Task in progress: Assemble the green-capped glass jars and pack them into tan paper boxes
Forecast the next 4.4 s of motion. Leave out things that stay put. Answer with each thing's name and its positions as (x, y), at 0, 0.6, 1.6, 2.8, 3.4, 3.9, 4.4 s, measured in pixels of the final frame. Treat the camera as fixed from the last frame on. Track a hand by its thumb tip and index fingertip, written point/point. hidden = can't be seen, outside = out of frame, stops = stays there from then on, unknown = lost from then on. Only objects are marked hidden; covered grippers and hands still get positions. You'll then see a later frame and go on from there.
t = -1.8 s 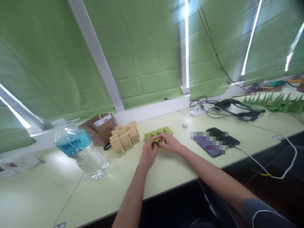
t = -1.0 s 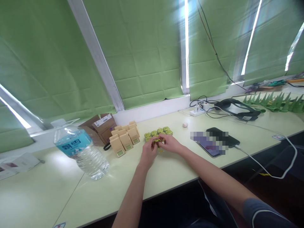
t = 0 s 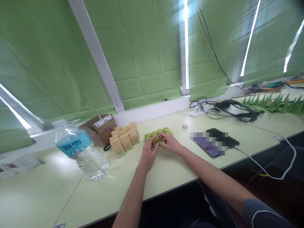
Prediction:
small white round object: (185, 126) (185, 126) (156, 132) (159, 138) (160, 137) (158, 138) (158, 139)
left hand: (158, 144)/(158, 137) (155, 145)/(155, 136) (154, 143)/(151, 135) (155, 145)/(155, 136) stops
right hand: (158, 141)/(157, 139) (169, 124)/(168, 123) (156, 136)/(154, 130) (160, 138)/(156, 135) (158, 141)/(161, 136) (159, 138)/(158, 135) (159, 138)/(158, 135)

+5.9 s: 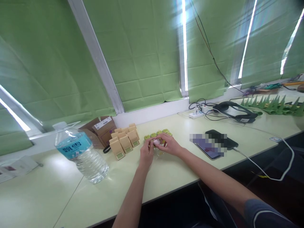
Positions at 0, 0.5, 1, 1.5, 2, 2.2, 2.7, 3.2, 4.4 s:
small white round object: (157, 142) (157, 144) (157, 146) (156, 144) (156, 143) (156, 143) (156, 157) (156, 157) hidden
right hand: (157, 145)/(155, 140) (157, 147)/(154, 143) (158, 148)/(154, 143) (157, 146)/(153, 140) (156, 146)/(153, 139) (156, 146)/(153, 139) (157, 145)/(154, 143) (159, 144)/(158, 144) (159, 149)/(161, 144)

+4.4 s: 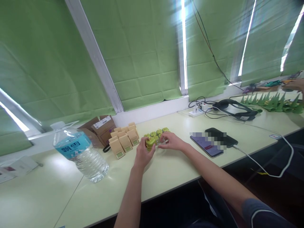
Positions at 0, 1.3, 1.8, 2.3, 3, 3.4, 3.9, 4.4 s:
left hand: (154, 144)/(150, 140) (157, 145)/(154, 141) (157, 146)/(155, 142) (159, 148)/(154, 139) (158, 147)/(154, 140) (155, 147)/(154, 138) (153, 150)/(151, 142) (153, 151)/(151, 142)
right hand: (159, 148)/(161, 143) (157, 151)/(153, 138) (157, 150)/(153, 139) (157, 146)/(156, 136) (157, 148)/(157, 138) (158, 147)/(158, 137) (160, 153)/(160, 146) (159, 147)/(159, 144)

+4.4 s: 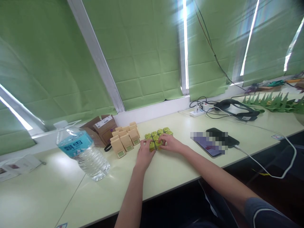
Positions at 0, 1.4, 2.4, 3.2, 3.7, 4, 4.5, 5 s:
green-capped glass jar: (158, 145) (160, 145) (162, 135) (161, 144) (159, 153) (159, 152) (163, 135) (163, 136)
tan paper box with green label: (134, 137) (134, 135) (142, 127) (147, 141) (147, 144) (148, 141) (156, 147) (160, 151)
left hand: (153, 151)/(152, 142) (142, 140)/(143, 136) (133, 125)/(133, 125) (140, 138)/(141, 138) (142, 138)/(144, 139) (149, 140)/(146, 136) (154, 147)/(156, 138) (160, 153)/(158, 138)
right hand: (160, 147)/(159, 144) (161, 147)/(156, 142) (159, 138)/(159, 130) (159, 148)/(158, 143) (158, 157)/(159, 152) (158, 154)/(159, 150) (162, 136)/(163, 129) (160, 138)/(160, 131)

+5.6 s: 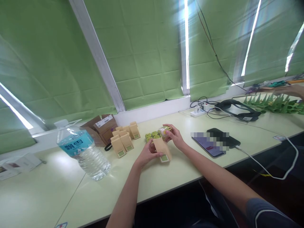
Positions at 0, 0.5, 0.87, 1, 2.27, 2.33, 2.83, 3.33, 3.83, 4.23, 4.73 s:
left hand: (163, 154)/(159, 141) (163, 154)/(161, 143) (163, 154)/(159, 144) (163, 154)/(159, 144) (163, 150)/(158, 141) (163, 150)/(158, 141) (161, 147)/(160, 140) (157, 143)/(158, 146) stops
right hand: (166, 131)/(163, 126) (168, 129)/(165, 127) (161, 138)/(162, 130) (161, 138)/(162, 132) (162, 140)/(162, 140) (162, 142)/(162, 141) (163, 136)/(160, 138) unknown

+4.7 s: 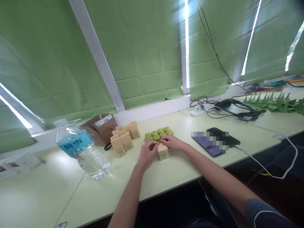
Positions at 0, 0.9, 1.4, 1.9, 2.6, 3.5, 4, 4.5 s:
tan paper box with green label: (163, 151) (139, 140) (139, 142) (136, 140) (135, 137) (136, 137) (136, 137) (139, 140)
tan paper box with green label: (127, 141) (127, 141) (127, 141) (127, 141) (124, 140) (117, 148) stops
tan paper box with green label: (119, 147) (119, 147) (119, 147) (119, 147) (119, 147) (114, 153) stops
left hand: (158, 144)/(160, 145) (142, 138)/(139, 136) (138, 143)/(142, 142) (143, 149)/(145, 145) (133, 143)/(130, 133) (135, 141)/(128, 134) (136, 141)/(136, 139) (136, 138)/(135, 137)
right hand: (160, 141)/(165, 146) (160, 138)/(162, 147) (160, 143)/(162, 149) (160, 145)/(162, 150) (161, 146)/(162, 150) (161, 146)/(163, 150) (160, 146)/(160, 149) (160, 147)/(155, 145)

